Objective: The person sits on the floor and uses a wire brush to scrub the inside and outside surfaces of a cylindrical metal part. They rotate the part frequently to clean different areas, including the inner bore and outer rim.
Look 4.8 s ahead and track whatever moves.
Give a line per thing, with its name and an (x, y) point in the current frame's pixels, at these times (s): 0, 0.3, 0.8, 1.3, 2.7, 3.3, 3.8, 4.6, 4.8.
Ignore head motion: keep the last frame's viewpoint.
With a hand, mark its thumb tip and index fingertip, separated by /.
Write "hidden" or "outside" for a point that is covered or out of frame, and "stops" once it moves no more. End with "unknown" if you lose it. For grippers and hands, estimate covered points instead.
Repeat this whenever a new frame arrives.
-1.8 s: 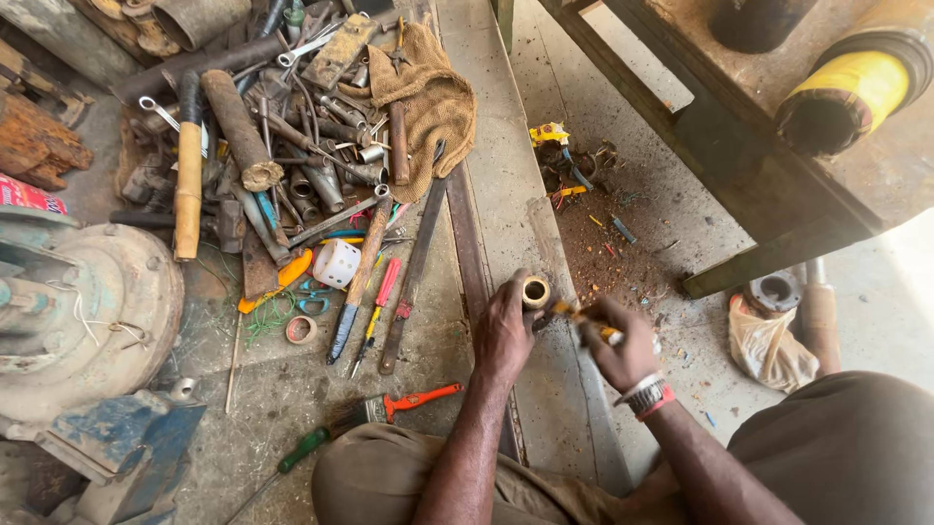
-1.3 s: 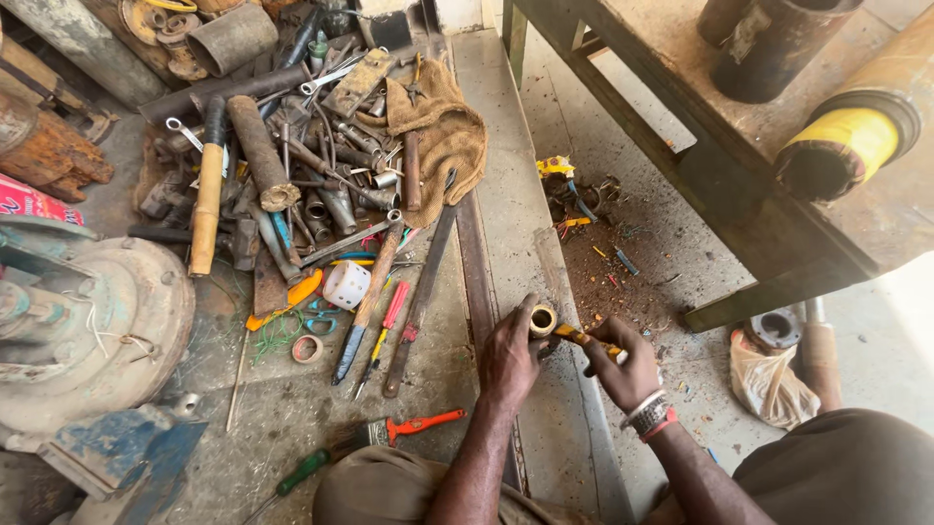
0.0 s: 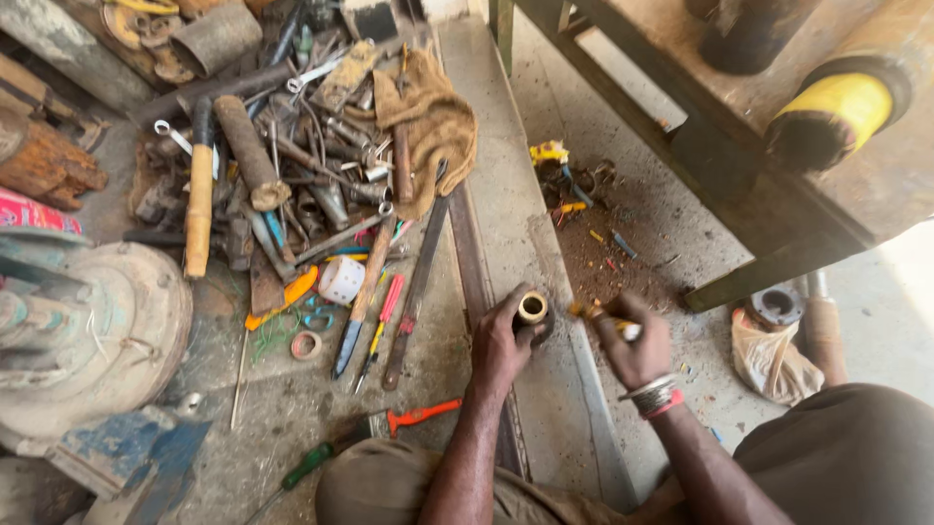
small yellow-handled wire brush: (604, 319) (597, 320) (594, 318) (588, 324) (595, 317) (581, 327) (591, 334) (601, 317) (591, 324)

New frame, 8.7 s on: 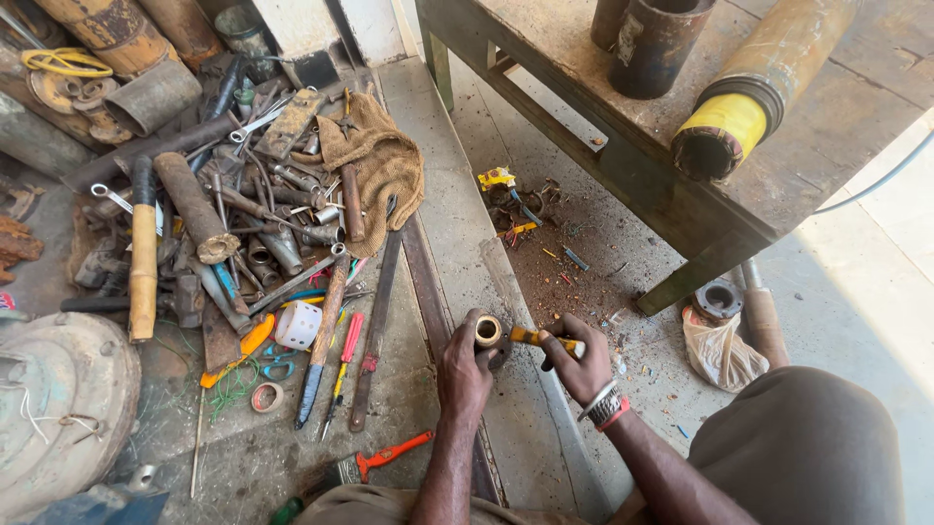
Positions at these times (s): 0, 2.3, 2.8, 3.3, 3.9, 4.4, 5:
cylindrical metal part with brass rim: (487, 335) (427, 322) (468, 334) (470, 330) (467, 335) (465, 343) (469, 334)
small yellow-handled wire brush: (547, 341) (489, 332) (523, 338) (527, 335) (526, 336) (522, 344) (529, 331)
left hand: (491, 349)/(475, 307) (485, 342)/(466, 304) (474, 349)/(454, 312) stops
right hand: (537, 333)/(540, 337) (521, 338)/(529, 337) (517, 340)/(523, 343) (523, 334)/(525, 333) (521, 330)/(521, 331) (516, 338)/(521, 337) (519, 337)/(526, 338)

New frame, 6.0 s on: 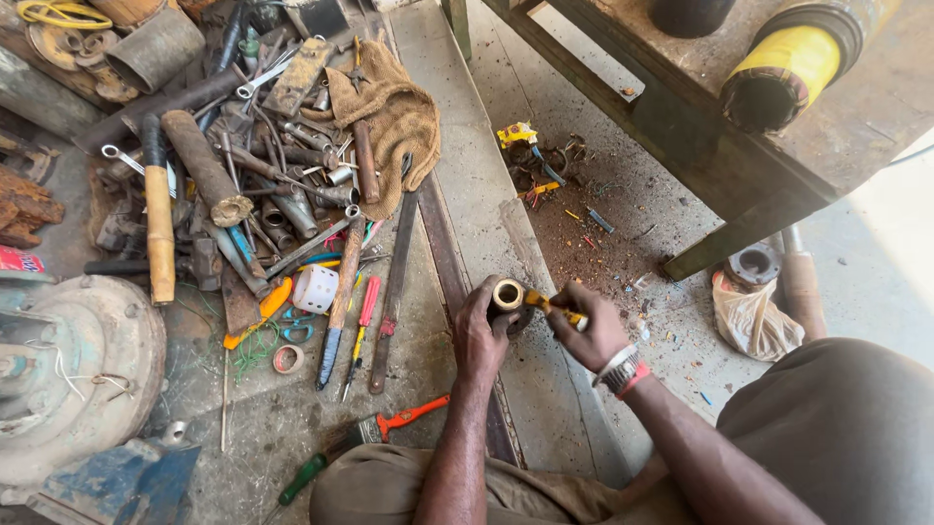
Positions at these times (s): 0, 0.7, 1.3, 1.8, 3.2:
small yellow-handled wire brush: (555, 309) (565, 298) (569, 300) (578, 298) (570, 295)

